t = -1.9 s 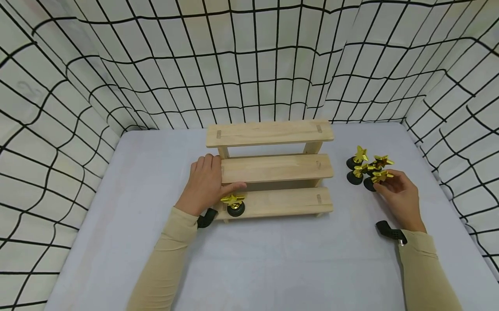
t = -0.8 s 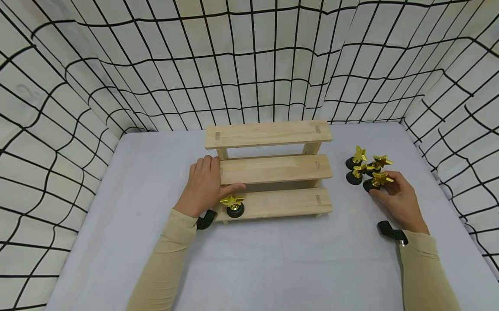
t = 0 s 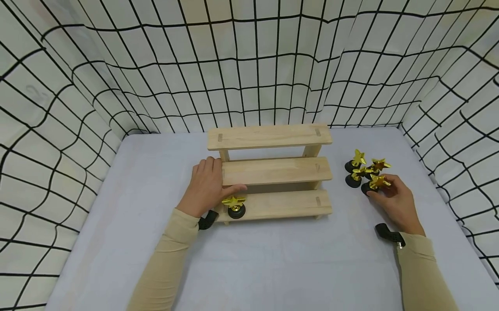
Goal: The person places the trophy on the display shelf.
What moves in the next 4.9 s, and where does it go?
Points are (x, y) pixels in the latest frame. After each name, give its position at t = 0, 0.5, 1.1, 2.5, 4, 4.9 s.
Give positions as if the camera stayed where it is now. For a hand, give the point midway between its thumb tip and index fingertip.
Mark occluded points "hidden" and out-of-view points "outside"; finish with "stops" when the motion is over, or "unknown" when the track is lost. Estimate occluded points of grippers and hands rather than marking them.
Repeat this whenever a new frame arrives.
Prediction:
gold star trophy with black base: (373, 184) (376, 184) (370, 184) (350, 190) (314, 199) (308, 200)
right hand: (362, 186) (363, 185) (358, 188) (338, 194) (302, 203) (297, 202)

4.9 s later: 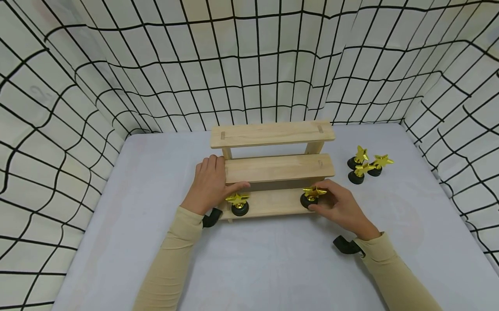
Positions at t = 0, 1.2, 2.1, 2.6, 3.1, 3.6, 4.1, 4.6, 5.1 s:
right hand: (300, 199) (332, 189) (378, 165) (385, 165) (382, 165) (376, 163) (372, 164) (368, 165) (366, 166)

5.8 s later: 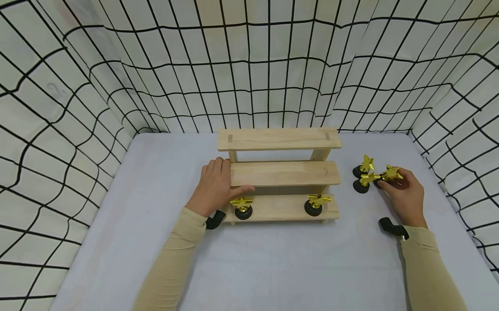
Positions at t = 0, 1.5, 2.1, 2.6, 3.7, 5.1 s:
gold star trophy with black base: (387, 176) (398, 173) (379, 174) (359, 172) (335, 174) (298, 175)
right hand: (374, 174) (384, 173) (366, 174) (348, 174) (323, 176) (288, 178)

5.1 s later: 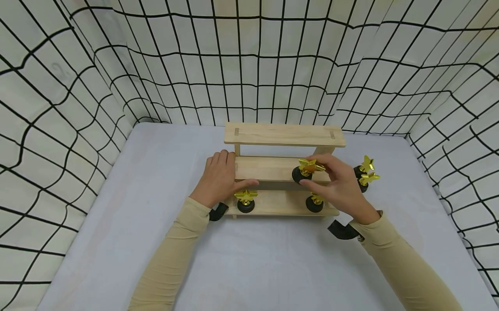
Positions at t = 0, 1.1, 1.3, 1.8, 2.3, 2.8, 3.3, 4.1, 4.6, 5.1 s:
gold star trophy with black base: (306, 171) (287, 166) (284, 164) (275, 160) (268, 158) (262, 160) (254, 161) (250, 163) stops
right hand: (294, 173) (274, 169) (270, 166) (263, 161) (256, 159) (249, 160) (241, 161) (237, 164) (244, 160) (258, 154)

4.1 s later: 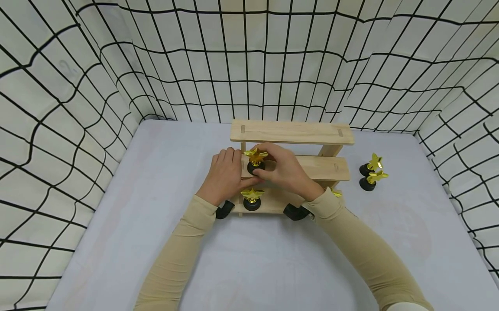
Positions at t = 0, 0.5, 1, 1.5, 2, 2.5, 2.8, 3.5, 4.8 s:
right hand: (243, 163) (250, 159) (265, 152) (296, 140) (337, 138) (372, 145) (382, 150) (384, 163) (364, 178)

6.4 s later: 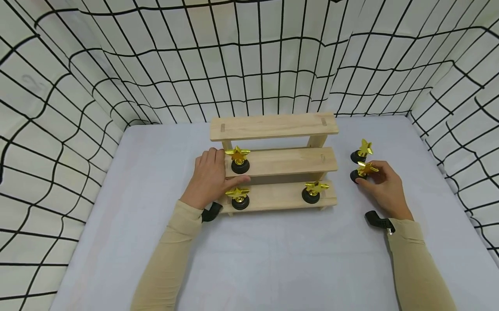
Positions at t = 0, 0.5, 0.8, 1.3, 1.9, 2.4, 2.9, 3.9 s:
gold star trophy with black base: (362, 172) (363, 171) (363, 172) (364, 169) (366, 167) (367, 165) (365, 159) (354, 153)
right hand: (350, 173) (351, 172) (351, 171) (352, 168) (355, 168) (357, 166) (355, 162) (343, 155)

